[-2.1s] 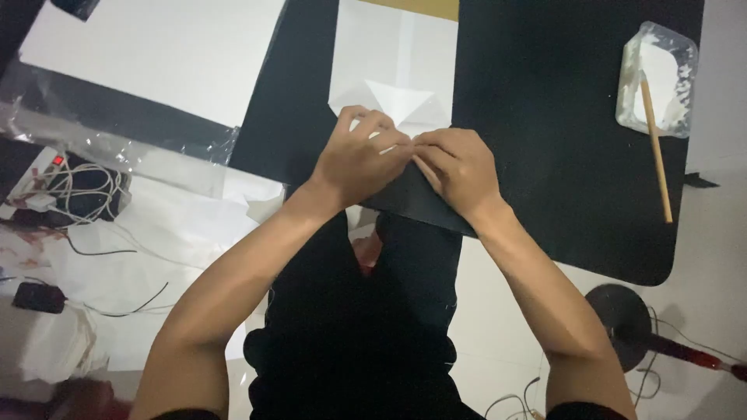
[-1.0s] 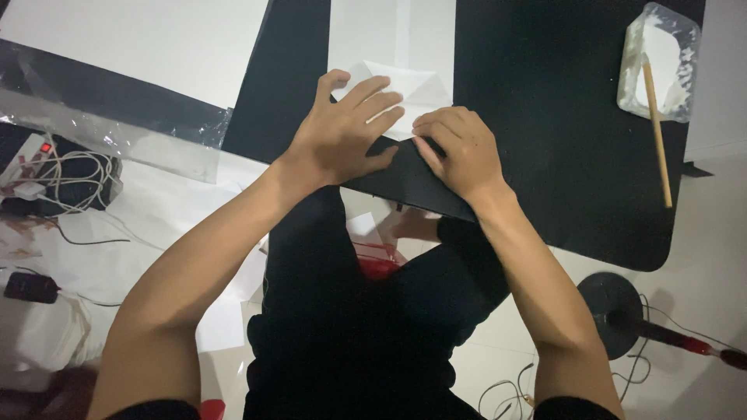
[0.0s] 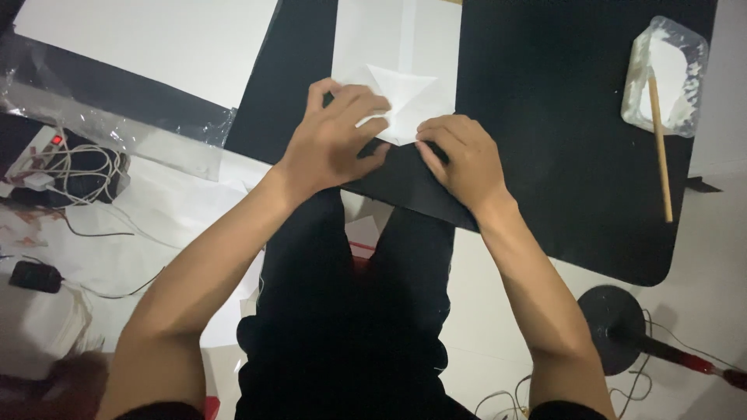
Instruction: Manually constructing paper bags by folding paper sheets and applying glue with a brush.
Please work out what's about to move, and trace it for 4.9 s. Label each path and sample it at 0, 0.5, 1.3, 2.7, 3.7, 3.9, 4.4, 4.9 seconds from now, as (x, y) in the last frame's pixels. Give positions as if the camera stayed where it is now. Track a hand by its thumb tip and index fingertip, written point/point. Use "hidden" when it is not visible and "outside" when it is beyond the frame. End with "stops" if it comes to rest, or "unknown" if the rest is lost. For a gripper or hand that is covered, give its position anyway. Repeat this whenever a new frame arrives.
white paper bag with gold band: (396, 56) (399, 54) (386, 43) (388, 34) (392, 32) (391, 33) (387, 26) (393, 25)
long wooden glue brush: (659, 140) (659, 140) (659, 140) (659, 140) (659, 140) (659, 140) (659, 140) (713, 99)
left hand: (382, 141)/(382, 128) (371, 126)/(364, 121) (370, 100)/(387, 80) (385, 133)/(391, 125) (370, 116)/(365, 109) (364, 114)/(363, 111) (366, 111)/(364, 113) (365, 116)/(369, 107)
right hand: (421, 142)/(422, 136) (428, 125)/(428, 129) (430, 104)/(434, 101) (424, 140)/(424, 117) (423, 118)/(423, 113) (426, 114)/(425, 112) (561, 135)/(614, 121) (696, 89)/(718, 76)

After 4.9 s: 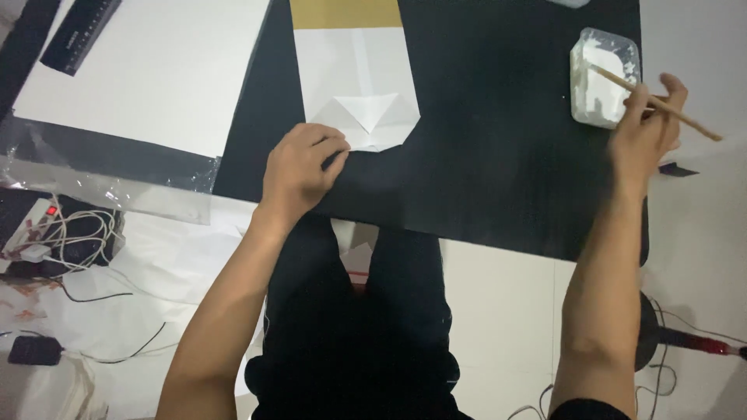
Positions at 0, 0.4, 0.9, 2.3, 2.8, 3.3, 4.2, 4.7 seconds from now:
long wooden glue brush: (654, 102) (682, 95) (693, 98) (538, 148) (542, 160) (528, 166) (506, 163) (497, 169)
left hand: (341, 153)/(343, 145) (338, 153)/(343, 147) (338, 154)/(345, 147) (352, 153)/(348, 152) (351, 161)/(349, 159) (351, 159)/(348, 154) stops
right hand: (645, 89)/(663, 75) (677, 83)/(671, 85) (684, 94)/(682, 91) (556, 145)/(542, 145) (560, 154)/(544, 156) (538, 157)/(528, 161) (525, 150)/(522, 149) (504, 159)/(506, 156)

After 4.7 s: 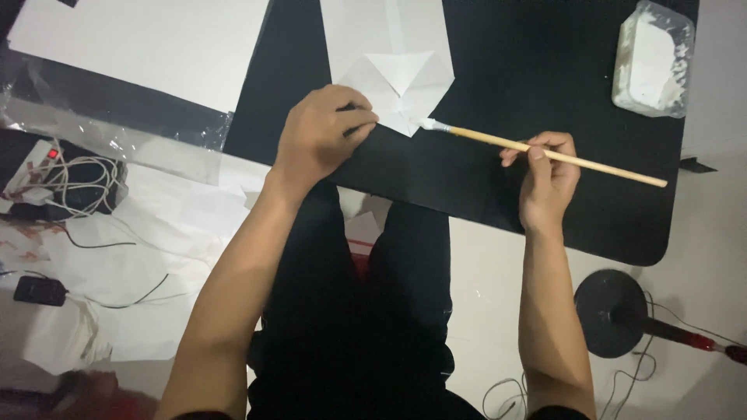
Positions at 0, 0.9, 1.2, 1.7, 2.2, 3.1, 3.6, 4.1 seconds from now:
long wooden glue brush: (543, 153) (563, 140) (580, 133) (563, 113) (537, 120) (538, 141) (549, 153) (534, 103)
left hand: (369, 122)/(370, 119) (369, 119)/(369, 118) (369, 118)/(369, 118) (369, 125)/(365, 117) (370, 121)/(364, 116) (369, 120)/(364, 111) (368, 120)/(361, 115) (369, 123)/(366, 86)
right hand: (533, 145)/(535, 142) (560, 133)/(554, 128) (559, 125)/(561, 124) (515, 104)/(528, 111) (489, 107)/(495, 109) (478, 128)/(481, 136) (494, 137)/(500, 136) (482, 93)/(481, 99)

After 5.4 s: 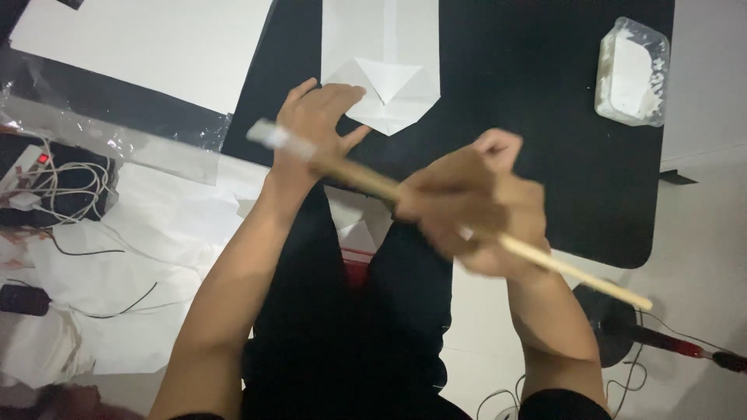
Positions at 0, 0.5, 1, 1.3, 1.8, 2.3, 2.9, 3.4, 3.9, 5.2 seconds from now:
white paper bag with gold band: (381, 49) (381, 57) (380, 56) (380, 57) (380, 63) (379, 65) stops
long wooden glue brush: (449, 215) (474, 226) (499, 238) (513, 245) (534, 182) (531, 184) (525, 183) (524, 184) (529, 176) (522, 181)
left hand: (365, 128)/(360, 92) (369, 131)/(360, 104) (369, 129)/(359, 109) (362, 132)/(362, 106) (363, 131)/(373, 113) (366, 133)/(381, 123) (365, 134)/(379, 129) stops

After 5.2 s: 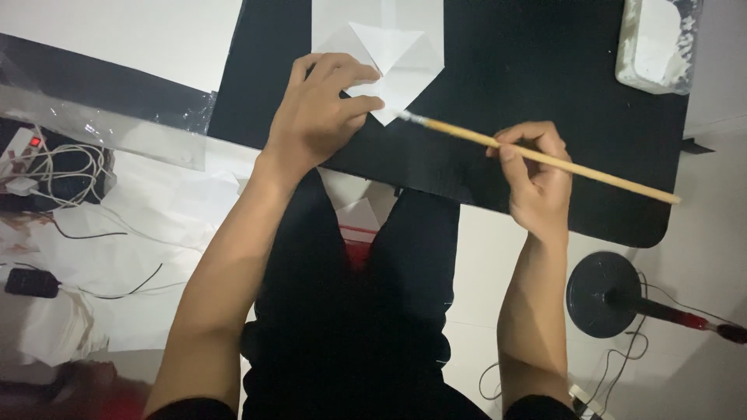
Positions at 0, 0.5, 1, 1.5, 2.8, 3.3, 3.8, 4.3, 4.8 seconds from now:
white paper bag with gold band: (378, 33) (379, 32) (379, 33) (380, 33) (378, 31) (381, 20) stops
right hand: (502, 145)/(504, 137) (501, 143)/(503, 137) (499, 148)/(504, 142) (501, 142)/(503, 137) (520, 144)/(520, 139) (532, 142)/(520, 136) (530, 145)/(522, 140) stops

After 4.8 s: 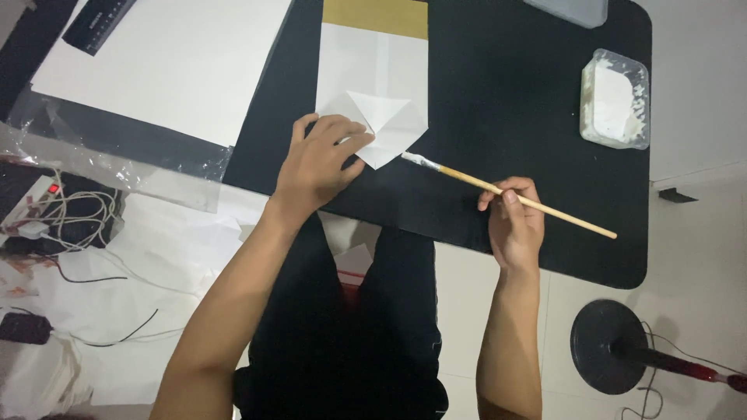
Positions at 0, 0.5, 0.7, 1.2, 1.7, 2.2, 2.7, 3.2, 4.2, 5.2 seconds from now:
long wooden glue brush: (509, 195) (508, 195) (509, 196) (517, 189) (516, 185) (516, 183) (510, 178) (516, 180) (509, 190) (512, 189)
left hand: (361, 161)/(370, 142) (363, 159)/(376, 143) (363, 155)/(377, 145) (367, 163)/(377, 145) (368, 156)/(380, 140) (368, 156)/(376, 146) (368, 156)/(381, 138) stops
right hand: (509, 188)/(502, 185) (513, 192)/(504, 187) (513, 192)/(505, 186) (508, 184)/(508, 178) (496, 179)/(494, 173) (491, 180)/(490, 172) (482, 176)/(478, 169) (491, 176)/(488, 169) (480, 185)/(480, 177) (480, 182)/(479, 173)

